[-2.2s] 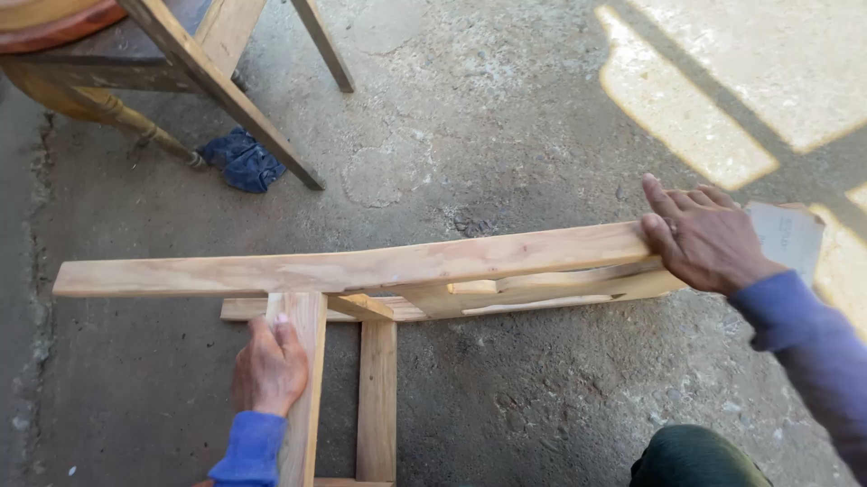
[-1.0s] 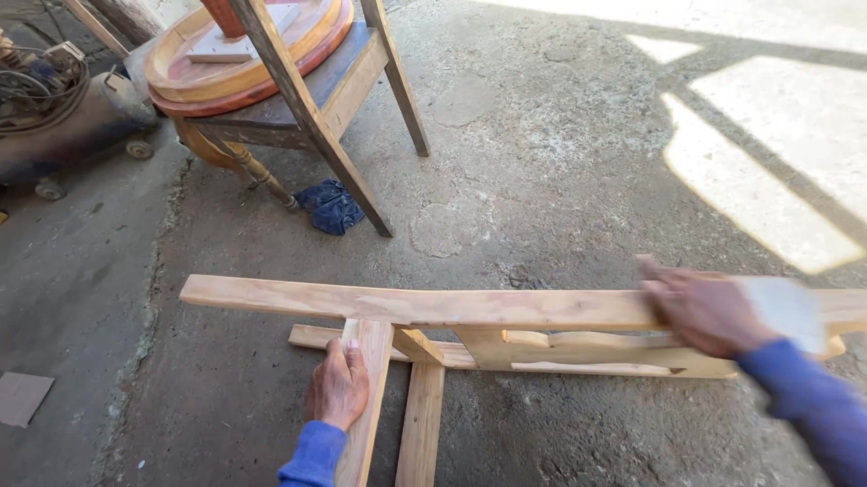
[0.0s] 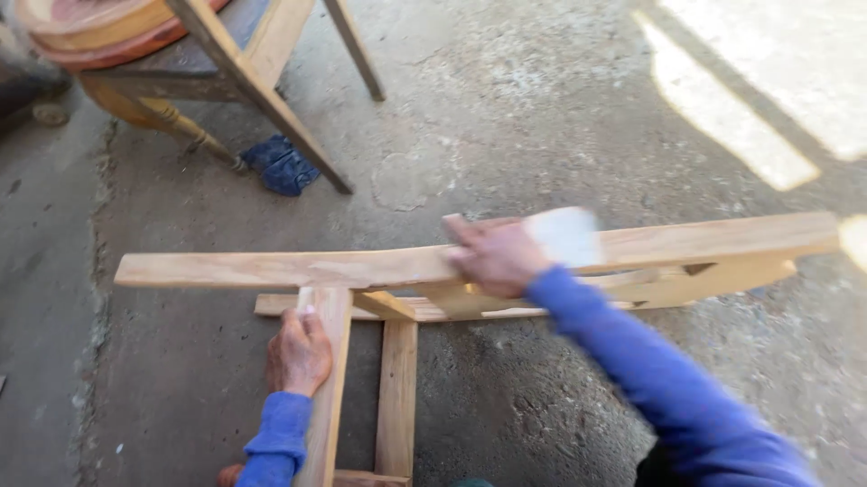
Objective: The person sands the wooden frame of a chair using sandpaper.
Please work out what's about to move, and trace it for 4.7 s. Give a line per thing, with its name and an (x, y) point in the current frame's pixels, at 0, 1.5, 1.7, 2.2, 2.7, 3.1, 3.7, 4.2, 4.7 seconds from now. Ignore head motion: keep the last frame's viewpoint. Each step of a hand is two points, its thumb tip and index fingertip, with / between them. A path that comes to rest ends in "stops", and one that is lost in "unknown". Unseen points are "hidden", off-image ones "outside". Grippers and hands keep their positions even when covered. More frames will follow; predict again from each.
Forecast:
unfinished light wooden chair frame: (431, 266) (434, 287) (437, 260) (433, 263) (446, 262) (444, 259) (431, 278) (459, 263) (427, 257)
maroon sandpaper with white backing: (555, 239) (527, 237) (595, 236) (563, 236) (647, 242) (629, 239) (474, 255) (348, 301) (178, 290)
left hand: (309, 309)/(302, 320) (323, 301)/(315, 310) (317, 300)/(310, 308) (319, 301)/(311, 312) (318, 303)/(308, 316) (316, 300)/(309, 310) (328, 295)/(295, 268) (335, 318)/(326, 312) (200, 307)/(174, 279)
right hand: (452, 254)/(455, 216) (422, 254)/(433, 212) (499, 261)/(496, 256) (463, 263)/(459, 245) (530, 235)/(539, 192) (531, 259)/(510, 242) (395, 237)/(364, 230) (377, 297)/(375, 248) (627, 218)/(647, 230)

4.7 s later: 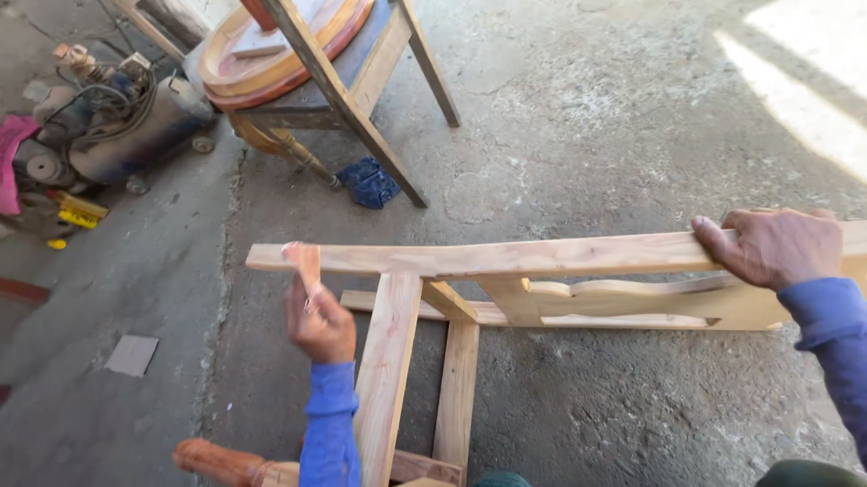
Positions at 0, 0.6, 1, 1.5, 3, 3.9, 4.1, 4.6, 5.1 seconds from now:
unfinished light wooden chair frame: (499, 261) (496, 251) (516, 251) (525, 258) (538, 245) (530, 245) (527, 248) (564, 241) (545, 251)
maroon sandpaper with white backing: (306, 265) (397, 255) (440, 251) (411, 342) (512, 352) (536, 382) (562, 387) (562, 305) (653, 288)
left hand: (319, 280)/(305, 256) (435, 247)/(429, 217) (481, 255)/(475, 242) (359, 336)/(375, 327) (485, 332)/(494, 323) (500, 343)/(515, 367) (518, 342)/(536, 355) (602, 319)/(607, 290) (751, 292)/(739, 263)
right hand: (702, 229)/(731, 243) (693, 205)/(720, 233) (626, 218)/(642, 236) (600, 238)/(612, 241) (602, 274)/(608, 233) (596, 272)/(607, 234) (608, 274)/(617, 231) (817, 259)/(850, 201) (838, 273)/outside

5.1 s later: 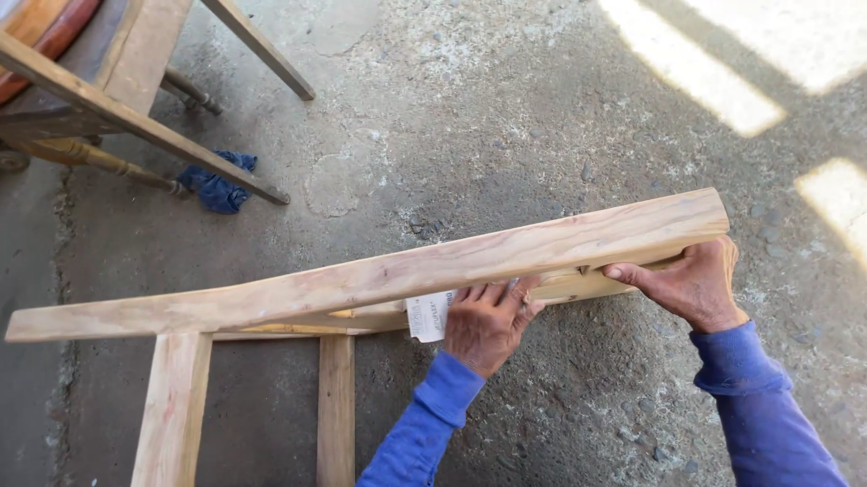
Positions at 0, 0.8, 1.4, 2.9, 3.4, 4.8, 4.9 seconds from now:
unfinished light wooden chair frame: (325, 291) (339, 288) (336, 293) (312, 285) (311, 283) (303, 294) (307, 291)
maroon sandpaper with white backing: (440, 313) (496, 299) (425, 311) (426, 314) (480, 307) (454, 308) (431, 297)
left hand: (532, 301)/(521, 270) (540, 307)/(535, 271) (484, 309)/(480, 288) (476, 303)/(459, 277) (525, 318)/(517, 285) (264, 266)/(266, 268) (270, 263)/(277, 272)
right hand: (607, 269)/(641, 225) (613, 274)/(645, 226) (614, 276)/(647, 226) (607, 264)/(637, 220) (603, 261)/(638, 223) (440, 321)/(426, 279) (429, 318)/(426, 279)

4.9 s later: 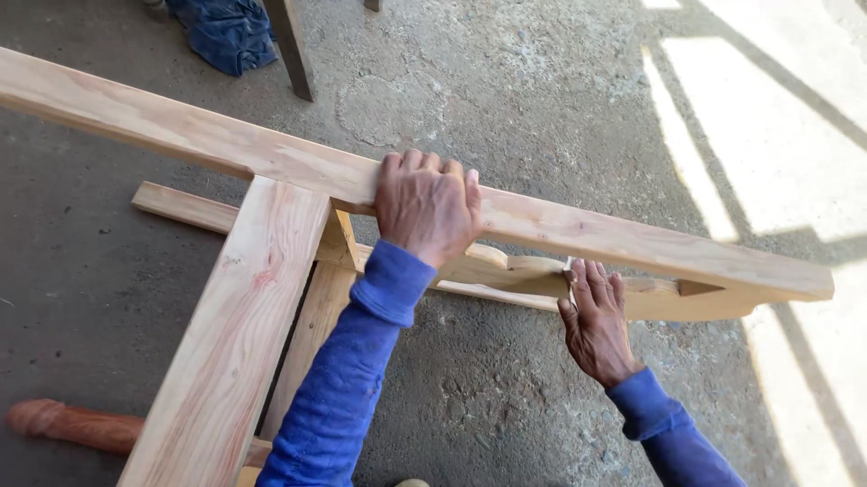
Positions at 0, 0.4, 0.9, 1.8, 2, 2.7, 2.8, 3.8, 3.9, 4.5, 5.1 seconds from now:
unfinished light wooden chair frame: (454, 223) (453, 222) (463, 227) (466, 227) (466, 223) (472, 222) (471, 218) (471, 199) (471, 199) (479, 194) (472, 196)
maroon sandpaper with white backing: (576, 281) hidden hidden (572, 292) (570, 299) (566, 287) (566, 294) (496, 314) (428, 292) (417, 238) (404, 245)
left hand: (478, 173)/(452, 187) (480, 173)/(460, 189) (494, 184)/(470, 195) (497, 185)/(474, 193) (502, 184)/(479, 195) (503, 183)/(481, 190) (500, 182)/(477, 186) (482, 329)/(500, 317) (423, 304)/(440, 289) (419, 246)/(428, 223) (412, 249)/(419, 226)
right hand: (561, 301)/(579, 262) (555, 273)/(553, 253) (526, 291)/(525, 266) (501, 254)/(496, 263) (501, 254)/(488, 258) (499, 247)/(490, 255) (499, 254)/(487, 250) (520, 332)/(522, 322) (540, 302)/(551, 273) (568, 241)/(585, 203) (563, 240)/(581, 203)

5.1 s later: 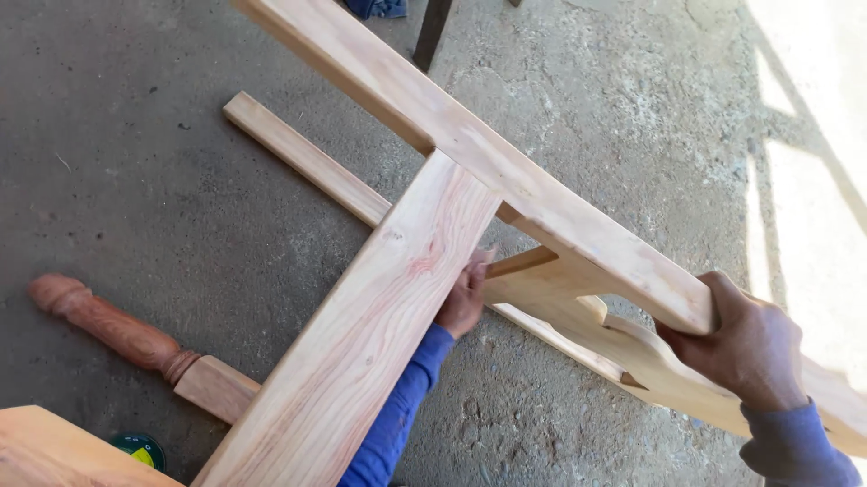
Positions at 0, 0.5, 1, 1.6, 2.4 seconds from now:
unfinished light wooden chair frame: (583, 241) (579, 236) (569, 249) (597, 265) (605, 263)
maroon sandpaper with white backing: (482, 258) (473, 264) (487, 283) (552, 257) (619, 290)
left hand: (491, 267)/(502, 245) (478, 269)/(476, 268) (496, 292)/(499, 293) (611, 284)/(620, 258) (655, 319)/(678, 283)
right hand: (659, 324)/(693, 295) (651, 321)/(687, 294) (647, 329)/(684, 305) (708, 372)/(752, 342) (747, 389)/(778, 375)

